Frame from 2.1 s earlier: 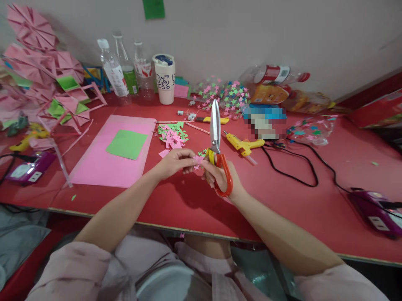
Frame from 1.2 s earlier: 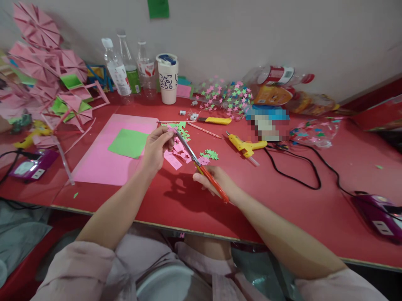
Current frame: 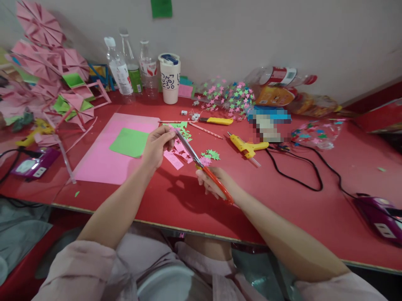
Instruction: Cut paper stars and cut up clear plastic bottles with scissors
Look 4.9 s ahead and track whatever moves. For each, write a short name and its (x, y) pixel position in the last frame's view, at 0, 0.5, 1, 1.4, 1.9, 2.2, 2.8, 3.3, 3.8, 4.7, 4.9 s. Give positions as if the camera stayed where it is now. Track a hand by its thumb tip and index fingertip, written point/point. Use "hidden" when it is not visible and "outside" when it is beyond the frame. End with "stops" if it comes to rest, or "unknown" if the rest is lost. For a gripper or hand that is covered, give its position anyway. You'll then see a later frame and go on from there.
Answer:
orange and yellow handled scissors: (199, 164) (199, 164) (200, 164) (198, 164) (199, 164) (198, 164) (198, 163) (198, 163) (202, 160) (232, 142) (232, 142)
small pink paper star: (176, 131) (176, 131) (175, 131) (174, 130) (177, 132) (178, 132) (178, 131) (178, 132) (180, 134) (203, 163) hidden
left hand: (175, 132)/(172, 137) (174, 132)/(171, 138) (174, 132)/(171, 138) (172, 131)/(171, 136) (175, 133)/(174, 140) (177, 134)/(176, 140) (177, 134)/(176, 139) (177, 134)/(176, 140) (178, 134)/(176, 140) (204, 166)/(199, 163) (183, 151)/(180, 153)
right hand: (189, 169)/(200, 182) (190, 169)/(202, 182) (190, 171)/(202, 182) (190, 170)/(200, 182) (192, 169)/(199, 184) (192, 169)/(197, 184) (192, 168)/(197, 184) (192, 168)/(199, 185) (194, 165)/(202, 179) (220, 144)/(219, 158) (221, 144)/(221, 159)

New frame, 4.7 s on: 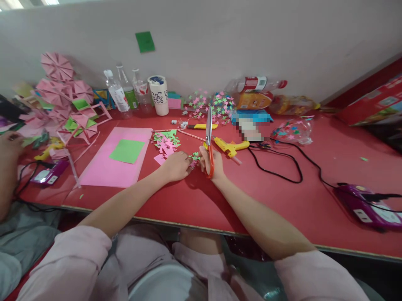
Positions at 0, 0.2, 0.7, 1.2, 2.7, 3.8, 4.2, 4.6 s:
orange and yellow handled scissors: (209, 143) (209, 143) (207, 144) (203, 144) (189, 156) (186, 161) stops
pink paper strip: (160, 159) (160, 159) (160, 159) (169, 152) (163, 141) (158, 136) stops
left hand: (191, 166)/(188, 164) (171, 155)/(169, 156) (163, 166)/(165, 161) (168, 154)/(164, 152) (166, 138)/(166, 141) (162, 137)/(162, 141) stops
right hand: (198, 145)/(201, 158) (199, 145)/(202, 158) (197, 146)/(198, 157) (192, 149)/(198, 159) (180, 163)/(190, 171) (177, 169)/(190, 175) stops

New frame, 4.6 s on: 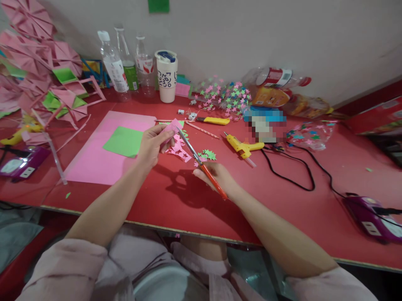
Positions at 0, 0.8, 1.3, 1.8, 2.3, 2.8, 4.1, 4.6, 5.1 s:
pink paper strip: (171, 130) (170, 129) (170, 129) (170, 129) (170, 132) (172, 132) (176, 138) stops
left hand: (174, 130)/(174, 135) (173, 131)/(172, 135) (172, 131)/(171, 136) (173, 130)/(171, 136) (172, 128)/(171, 135) (172, 129)/(171, 137) (176, 132)/(170, 141) (179, 132)/(173, 142) (181, 132)/(174, 143)
right hand: (189, 171)/(202, 177) (190, 169)/(201, 178) (190, 169)/(200, 178) (190, 169)/(202, 177) (190, 167)/(199, 176) (190, 167)/(201, 176) (194, 166)/(197, 181) stops

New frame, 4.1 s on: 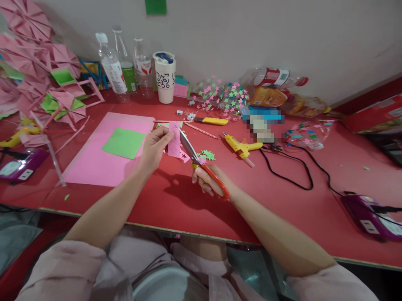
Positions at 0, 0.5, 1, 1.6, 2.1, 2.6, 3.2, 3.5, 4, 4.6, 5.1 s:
pink paper strip: (175, 139) (178, 140) (177, 140) (176, 139) (177, 132) (164, 128) (163, 130) (162, 130) (157, 130) (158, 127) (159, 124)
left hand: (174, 132)/(169, 142) (177, 133)/(171, 143) (179, 133)/(172, 144) (175, 132)/(170, 141) (174, 135)/(170, 135) (167, 127)/(164, 128) (169, 130)/(172, 130) (170, 128)/(173, 135) (170, 128)/(170, 140) (168, 129)/(169, 137) (169, 132)/(170, 141)
right hand: (193, 167)/(196, 182) (189, 167)/(195, 185) (190, 167)/(196, 182) (189, 165)/(199, 181) (194, 160)/(202, 176) (188, 166)/(199, 178) (190, 165)/(197, 183) (193, 166)/(195, 185) (188, 168)/(197, 183) (188, 169)/(195, 183) (186, 173)/(194, 183)

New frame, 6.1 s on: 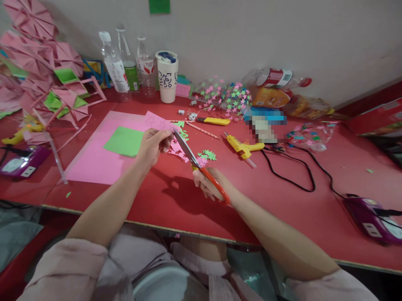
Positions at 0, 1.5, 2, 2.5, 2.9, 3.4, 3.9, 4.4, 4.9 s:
pink paper strip: (160, 122) (164, 133) (165, 134) (166, 133) (165, 133) (164, 131) (159, 121) (162, 124) (165, 126)
left hand: (170, 131)/(170, 140) (176, 132)/(177, 143) (177, 132)/(177, 145) (177, 133)/(177, 145) (177, 133)/(177, 145) (175, 132)/(175, 144) (167, 128)/(168, 137) (170, 134)/(167, 145) (171, 135)/(167, 145)

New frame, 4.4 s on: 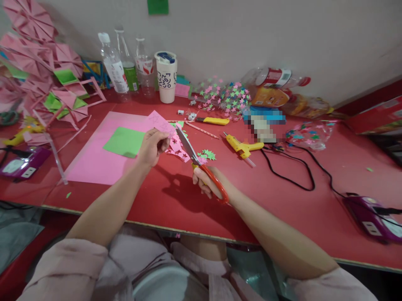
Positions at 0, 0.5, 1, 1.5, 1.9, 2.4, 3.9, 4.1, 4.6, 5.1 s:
orange and yellow handled scissors: (196, 161) (196, 162) (209, 152) (223, 149) (208, 151) (197, 163) (196, 163) stops
pink paper strip: (161, 124) (164, 126) (177, 136) (202, 155) (181, 124) (171, 114) (176, 116) (176, 116) (176, 116) (168, 115)
left hand: (169, 134)/(166, 145) (170, 135)/(166, 146) (179, 146)/(171, 154) (198, 167)/(195, 171) (176, 135)/(174, 141) (167, 127)/(166, 134) (170, 130)/(169, 136) (170, 130)/(170, 136) (170, 130)/(170, 136) (173, 133)/(169, 139)
right hand: (190, 167)/(197, 182) (190, 166)/(194, 183) (197, 160)/(201, 172) (202, 160)/(208, 168) (201, 158)/(201, 171) (187, 173)/(199, 180) (187, 168)/(197, 182) (187, 168)/(197, 182) (187, 168)/(198, 181) (190, 168)/(196, 183)

